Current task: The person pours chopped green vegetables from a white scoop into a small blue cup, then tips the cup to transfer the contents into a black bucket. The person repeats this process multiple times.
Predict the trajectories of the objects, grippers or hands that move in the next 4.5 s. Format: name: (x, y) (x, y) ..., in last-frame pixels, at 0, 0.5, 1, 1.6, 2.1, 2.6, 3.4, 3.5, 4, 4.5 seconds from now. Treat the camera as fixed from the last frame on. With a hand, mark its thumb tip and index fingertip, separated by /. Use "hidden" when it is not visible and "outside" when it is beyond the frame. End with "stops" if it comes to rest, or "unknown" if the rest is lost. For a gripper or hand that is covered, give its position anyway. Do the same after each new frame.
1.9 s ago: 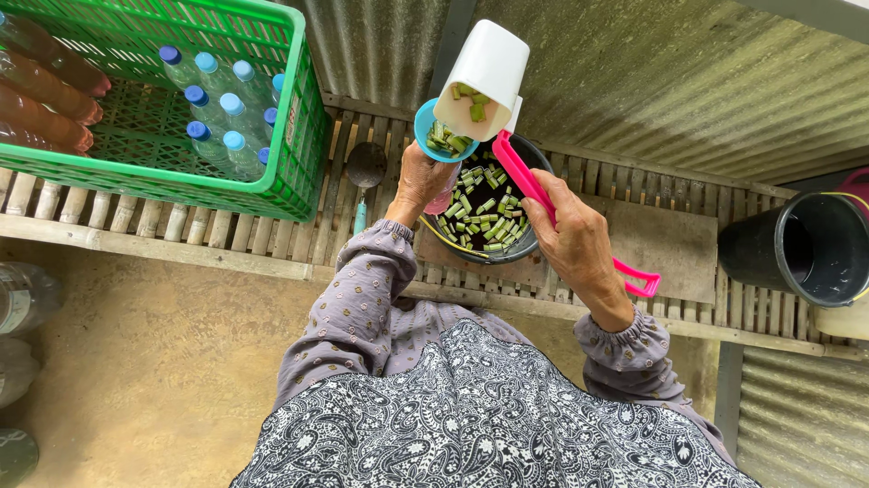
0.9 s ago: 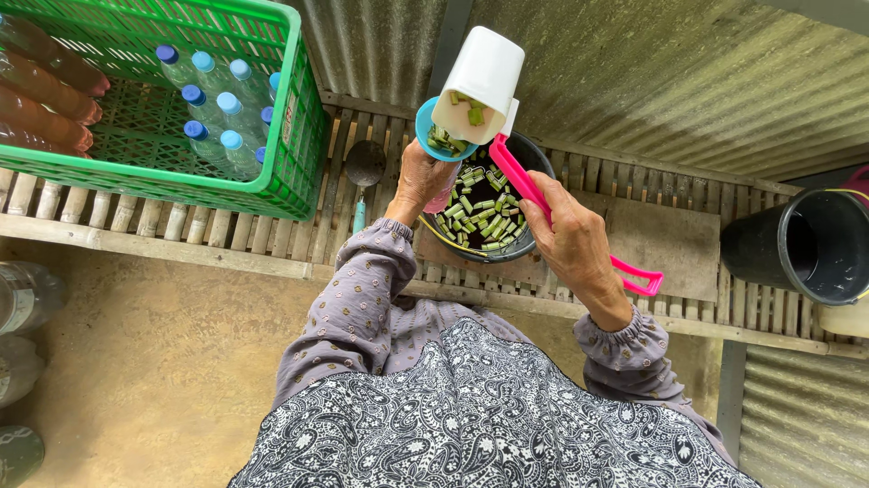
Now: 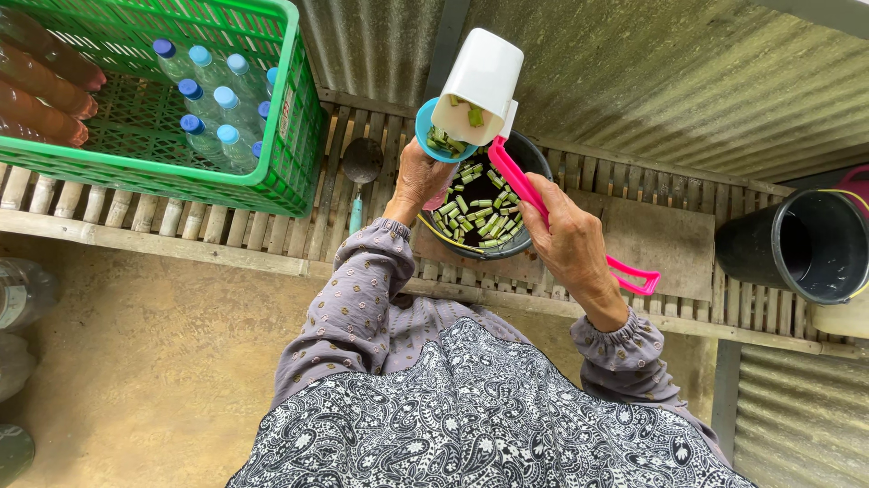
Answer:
white scoop with pink handle: (479, 94) (479, 95) (539, 96) (488, 188) (527, 110) (477, 93) stops
right hand: (522, 203)/(529, 174) (520, 205)/(527, 176) (554, 193)/(557, 174) (504, 218)/(505, 212) (569, 208)/(565, 186) (525, 199)/(528, 168) stops

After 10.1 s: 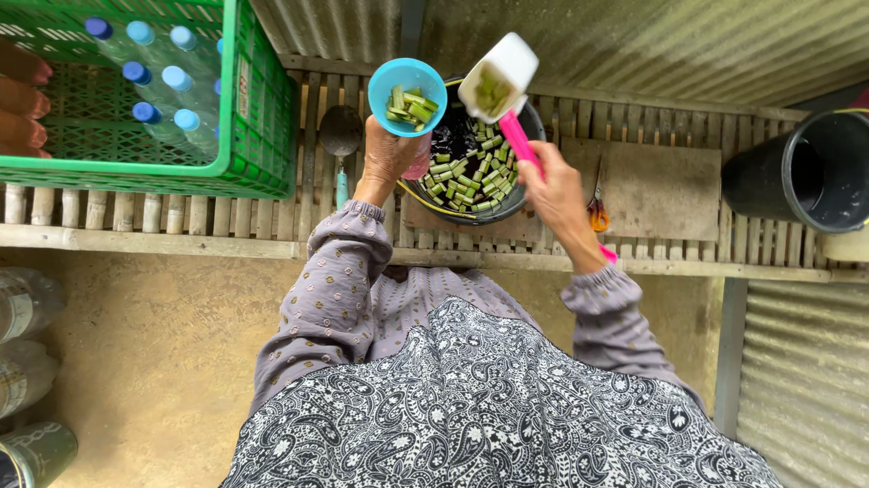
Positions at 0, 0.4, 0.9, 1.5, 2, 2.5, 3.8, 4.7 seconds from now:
white scoop with pink handle: (498, 83) (465, 132) (494, 89) (432, 58) stops
right hand: (524, 163)/(524, 150) (484, 172)/(487, 163) (542, 171)/(537, 154) (500, 177)/(503, 140) (497, 177)/(502, 141) (499, 180)/(503, 142) stops

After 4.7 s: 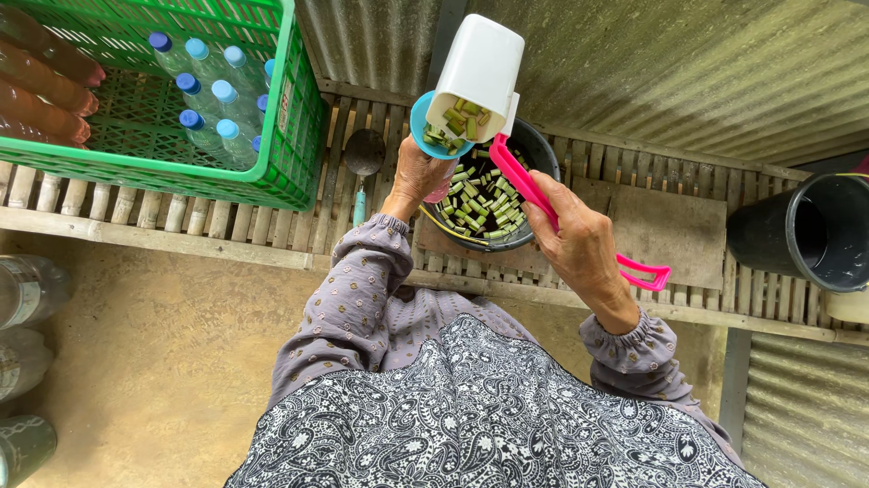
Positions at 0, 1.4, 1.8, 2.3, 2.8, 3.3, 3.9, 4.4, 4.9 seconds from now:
white scoop with pink handle: (478, 85) (475, 91) (512, 87) (491, 175) (515, 153) (517, 98) (476, 85) stops
right hand: (525, 205)/(534, 173) (522, 207)/(529, 178) (549, 196)/(551, 171) (510, 213)/(512, 215) (553, 212)/(547, 202) (569, 206)/(566, 178) (524, 201)/(528, 164) stops

